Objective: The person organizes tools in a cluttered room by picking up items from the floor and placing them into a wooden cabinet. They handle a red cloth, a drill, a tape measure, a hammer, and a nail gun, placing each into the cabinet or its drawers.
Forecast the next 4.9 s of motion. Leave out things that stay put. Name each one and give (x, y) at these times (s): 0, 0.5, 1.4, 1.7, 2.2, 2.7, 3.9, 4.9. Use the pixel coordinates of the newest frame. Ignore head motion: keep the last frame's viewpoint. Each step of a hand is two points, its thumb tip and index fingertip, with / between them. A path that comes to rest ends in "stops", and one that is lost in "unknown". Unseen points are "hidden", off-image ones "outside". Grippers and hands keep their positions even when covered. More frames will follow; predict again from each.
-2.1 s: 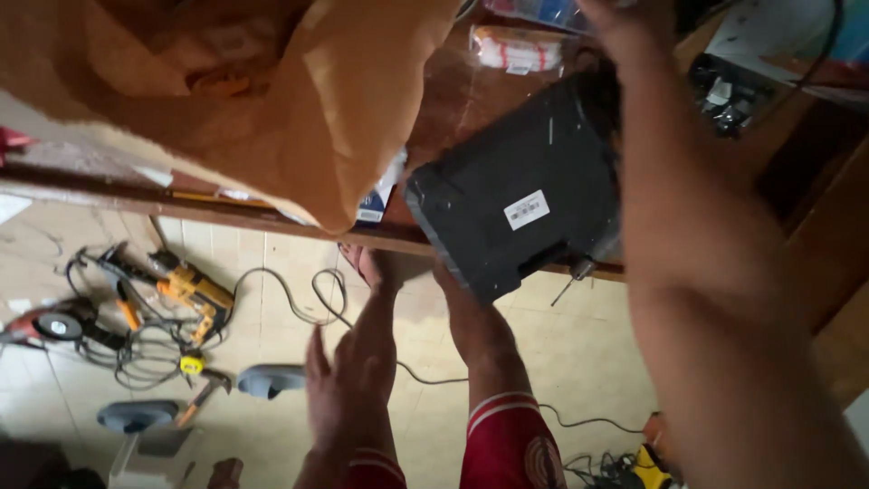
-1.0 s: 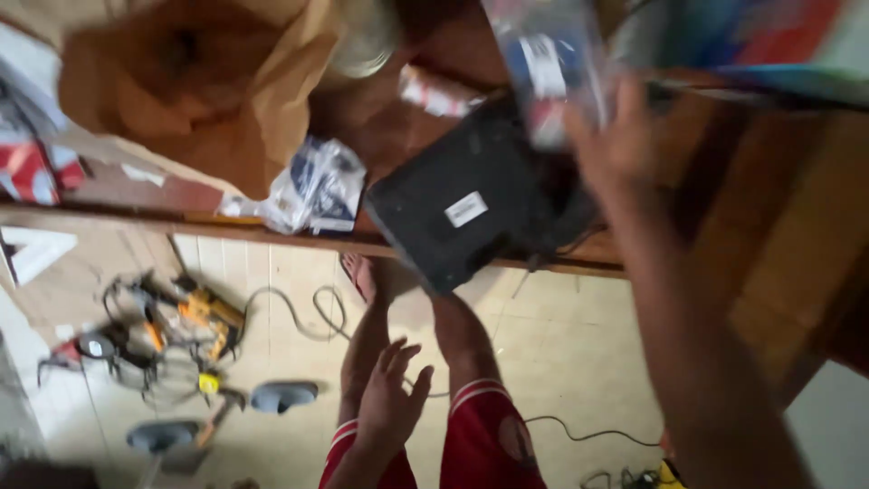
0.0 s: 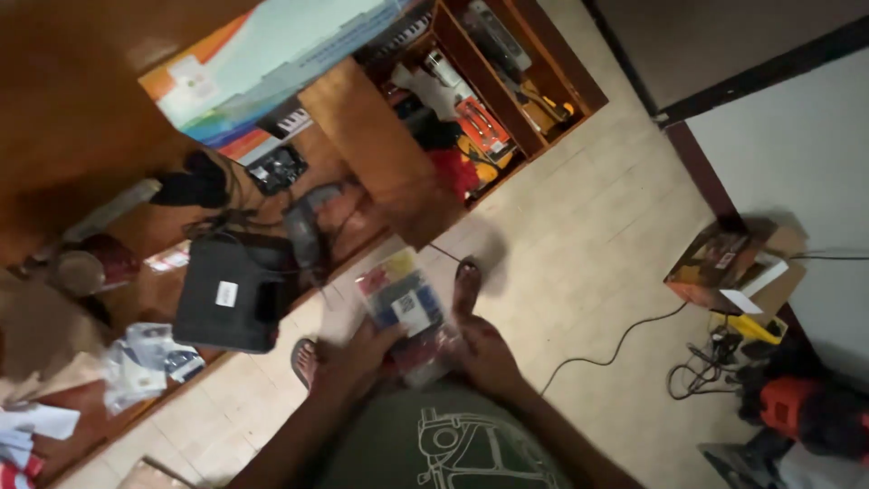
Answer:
clear plastic parts box: (407, 315) (545, 164) (549, 7) (502, 51) (407, 103) outside outside (446, 188)
hinged wooden toolbox lid: (380, 152) (380, 152) (369, 143) (353, 136) (350, 137) (364, 109) (385, 97) (341, 257)
left hand: (406, 324)/(398, 312) (448, 283)/(432, 279) (453, 193)/(399, 187) (428, 208)/(388, 193) (425, 205)/(382, 191) (443, 189)/(390, 182) (465, 165)/(420, 162) (328, 464)/(302, 474)
right hand: (444, 336)/(448, 305) (551, 233)/(548, 231) (552, 124)/(552, 129) (516, 149)/(513, 151) (436, 208)/(438, 183) (508, 118)/(501, 111) (495, 20)/outside (351, 416)/(307, 429)

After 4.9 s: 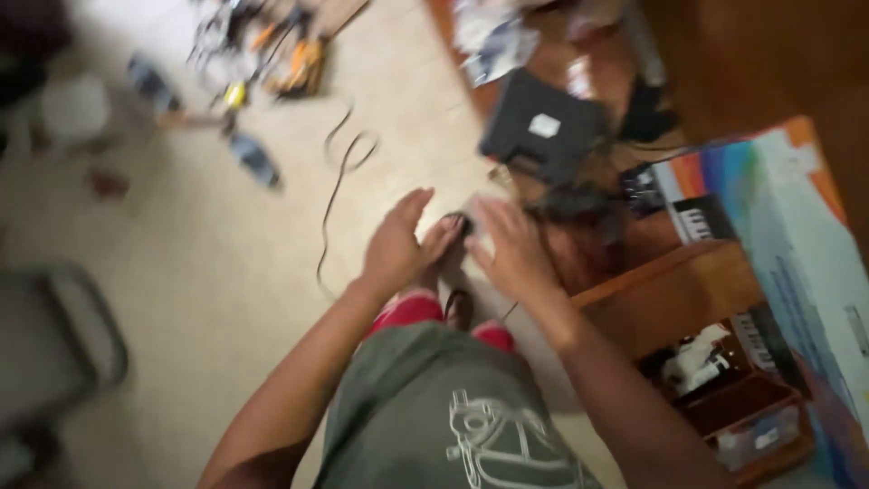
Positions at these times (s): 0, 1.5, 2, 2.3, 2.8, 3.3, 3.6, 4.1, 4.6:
yellow tape measure: (236, 94) (236, 94) (236, 94) (236, 94) (237, 93) (238, 109) (231, 98) (90, 49) (40, 20)
black-handled screwdriver: hidden (169, 7) (169, 7) (169, 7) (169, 7) (186, 9) (146, 9) outside outside
left hand: (449, 230)/(434, 198) (138, 202)/(148, 198) (83, 103)/(84, 95) (103, 45)/(92, 31) (182, 49)/(179, 45) (192, 25)/(196, 26) (153, 48)/(153, 55) (31, 2)/(59, 23) outside/(24, 5)
right hand: (469, 252)/(474, 212) (163, 150)/(166, 139) (132, 68)/(141, 54) (158, 75)/(166, 50) (228, 95)/(225, 88) (234, 111)/(241, 95) (219, 89)/(231, 87) (80, 24)/(91, 27) (39, 6)/(56, 6)

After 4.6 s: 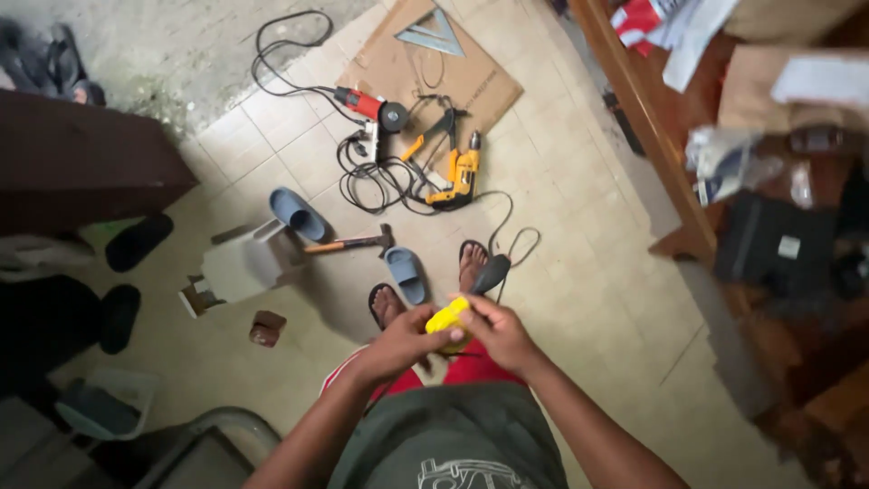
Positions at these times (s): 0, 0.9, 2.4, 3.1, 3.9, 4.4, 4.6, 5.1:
yellow tape measure: (447, 316) (407, 165) (471, 106) (706, 233) outside outside outside outside
black-handled screwdriver: (482, 285) (395, 104) (491, 19) (813, 187) outside outside outside outside
metal triangle square: (432, 33) (432, 33) (541, 76) (702, 255) outside outside outside outside
left hand: (464, 333)/(456, 320) (425, 160)/(414, 169) (485, 109)/(482, 118) (702, 248)/(687, 236) outside outside outside outside
right hand: (463, 313)/(454, 295) (460, 106)/(469, 80) (569, 53)/(561, 71) (697, 298)/(686, 305) outside outside outside outside

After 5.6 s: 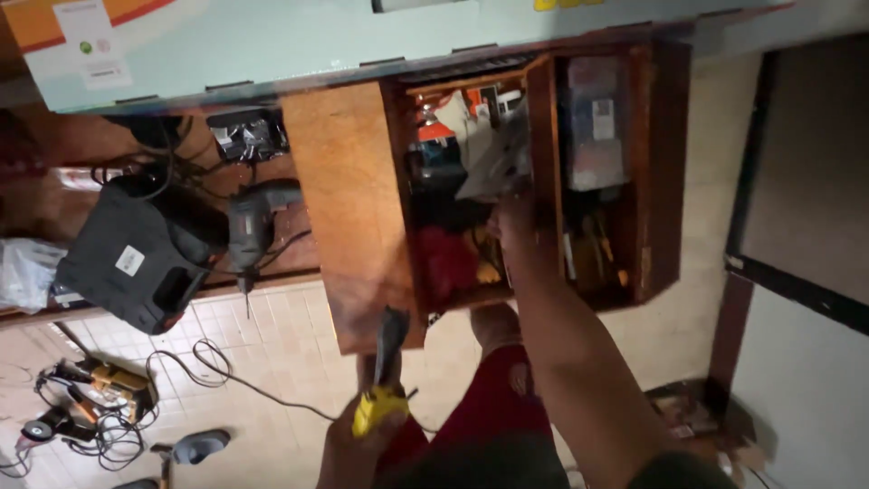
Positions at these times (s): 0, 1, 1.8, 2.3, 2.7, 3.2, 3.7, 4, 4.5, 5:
yellow tape measure: (379, 412) (633, 442) (642, 360) (642, 235) (622, 220) (600, 335) hidden hidden hidden hidden
black-handled screwdriver: (388, 353) (607, 259) hidden hidden hidden hidden hidden hidden hidden hidden
metal triangle square: (500, 166) (517, 150) (517, 150) (517, 150) (517, 150) hidden hidden hidden hidden hidden
left hand: (401, 409)/(393, 391) (607, 384)/(559, 358) (614, 328)/(593, 314) (564, 355)/(545, 339) (532, 372)/(517, 353) (409, 478)/(394, 448) outside outside outside outside
right hand: (507, 189)/(499, 195) (621, 311)/(622, 313) (612, 322)/(587, 319) (619, 229)/(627, 205) (617, 224)/(622, 209) (473, 397)/(456, 380) outside outside outside outside

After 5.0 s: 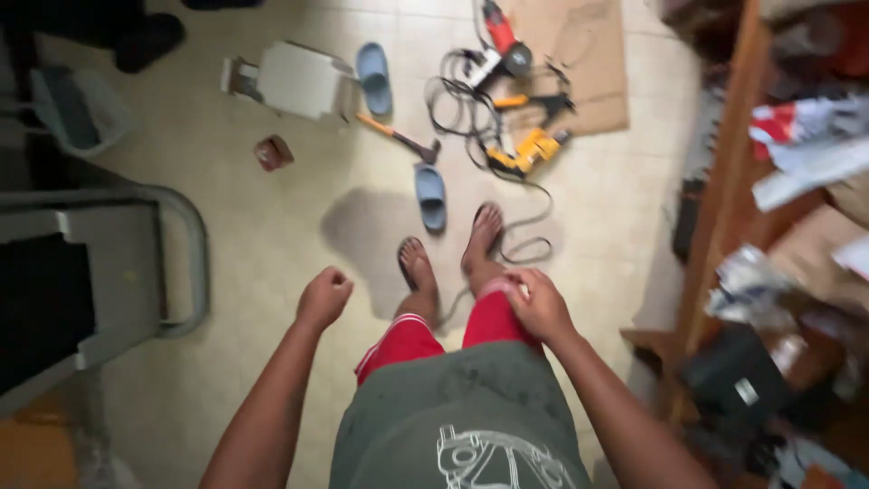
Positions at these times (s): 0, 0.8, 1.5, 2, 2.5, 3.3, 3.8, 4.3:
orange-handled claw hammer: (398, 137) (398, 137) (396, 162) (458, 177) (474, 160) (508, 215) (514, 346) outside
pink pencil: hidden (410, 130) (410, 130) (410, 130) (409, 136) (492, 125) hidden hidden
left hand: (353, 285)/(349, 280) (407, 148)/(412, 141) (409, 165)/(404, 161) (454, 155)/(454, 163) (411, 153)/(412, 147) (485, 163)/(480, 166) unknown
right hand: (506, 286)/(505, 271) (433, 153)/(434, 144) (475, 179)/(476, 176) (481, 138)/(479, 144) (468, 120)/(460, 137) (487, 187)/(489, 181) unknown

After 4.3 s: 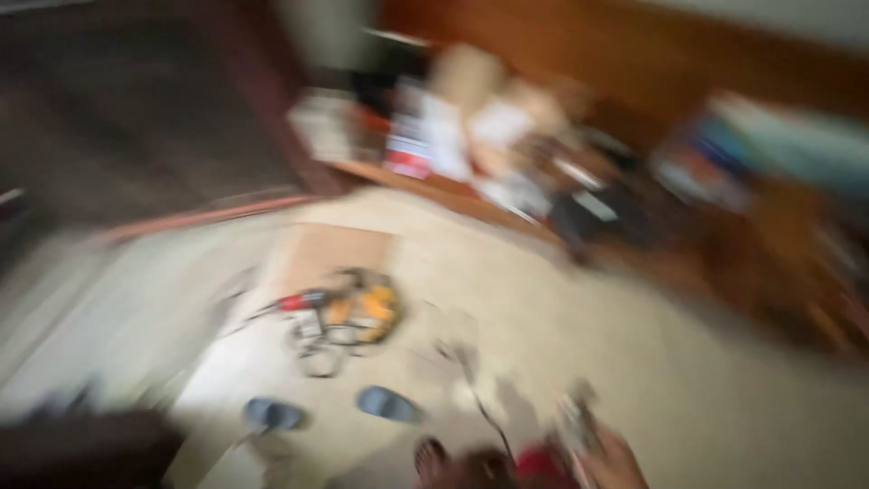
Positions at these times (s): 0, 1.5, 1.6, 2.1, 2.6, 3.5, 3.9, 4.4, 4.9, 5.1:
hinged wooden toolbox lid: (794, 258) (794, 258) (794, 258) (794, 258) (794, 258) (750, 223) (767, 223) stops
orange-handled claw hammer: (581, 435) outside outside outside outside outside outside outside (851, 258) (812, 263)
right hand: (558, 441)/(554, 422) outside outside outside outside outside outside outside (835, 246)/(827, 265) (796, 250)/(798, 264)

